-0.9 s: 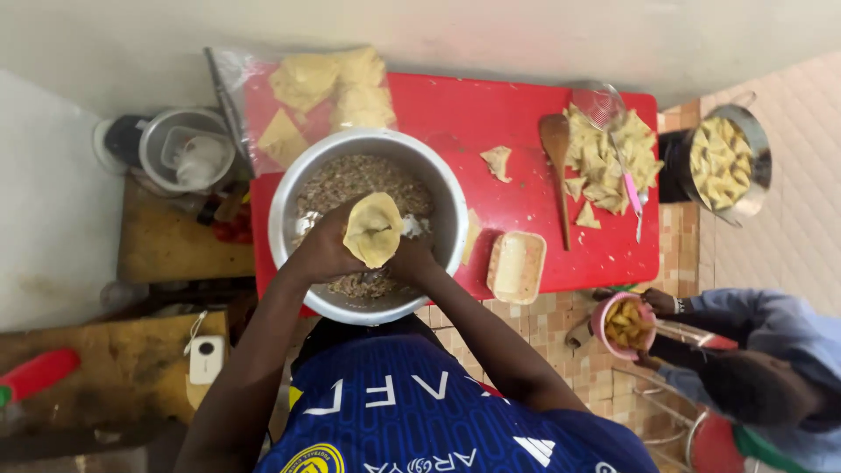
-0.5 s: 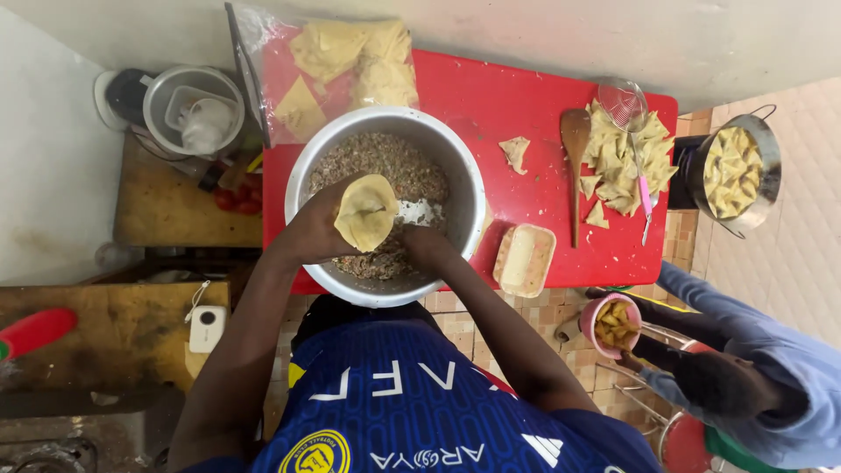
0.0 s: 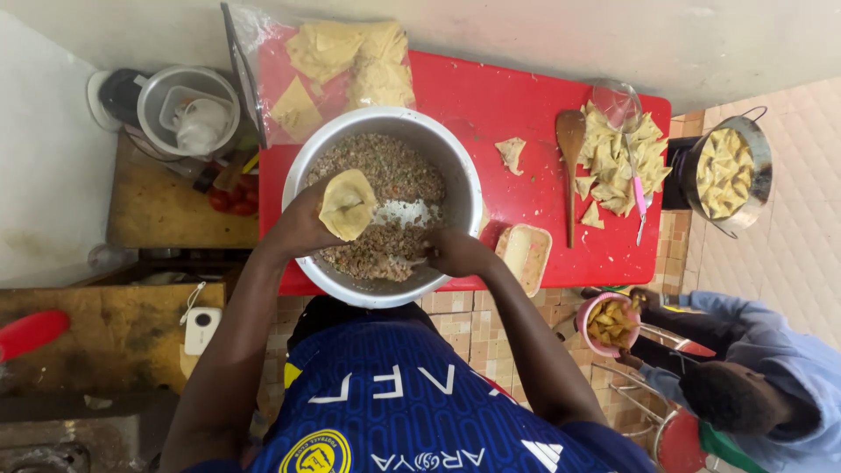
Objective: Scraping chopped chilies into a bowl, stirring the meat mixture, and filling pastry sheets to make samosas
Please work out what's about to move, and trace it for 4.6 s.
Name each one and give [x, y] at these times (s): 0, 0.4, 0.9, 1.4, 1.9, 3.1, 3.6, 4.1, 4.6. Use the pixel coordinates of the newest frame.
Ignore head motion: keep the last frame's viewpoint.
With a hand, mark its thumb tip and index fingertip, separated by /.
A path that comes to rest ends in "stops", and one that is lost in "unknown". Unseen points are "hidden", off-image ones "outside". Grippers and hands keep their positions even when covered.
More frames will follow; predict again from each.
pastry cone (samosa wrapper): [347, 205] [384, 210] [386, 231] [400, 217] [417, 218] [464, 231] [488, 214] [489, 231] [497, 218]
small metal filling spoon: [415, 261] [429, 220] [424, 238] [419, 256] hidden hidden hidden hidden hidden
left hand: [356, 245]/[357, 187] [388, 245]/[392, 184] [383, 274]/[397, 208] [410, 262]/[408, 219] [422, 251]/[432, 225] [468, 224]/[465, 218] [489, 218]/[488, 203] [489, 241]/[491, 220] [478, 224]/[485, 215]
right hand: [428, 257]/[429, 256] [428, 233]/[429, 219] [387, 267]/[395, 251] [425, 209]/[436, 177] [437, 256]/[431, 206] [518, 269]/[530, 256] [495, 278]/[503, 273] [557, 259]/[573, 260] [491, 240]/[508, 236]

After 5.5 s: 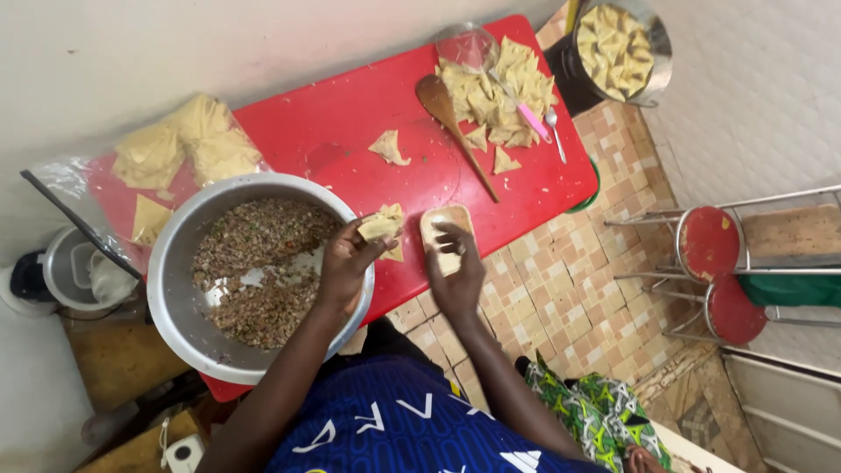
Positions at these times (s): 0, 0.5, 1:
right hand: [427, 242]/[439, 225] [439, 286]/[446, 265] [431, 275]/[442, 260]

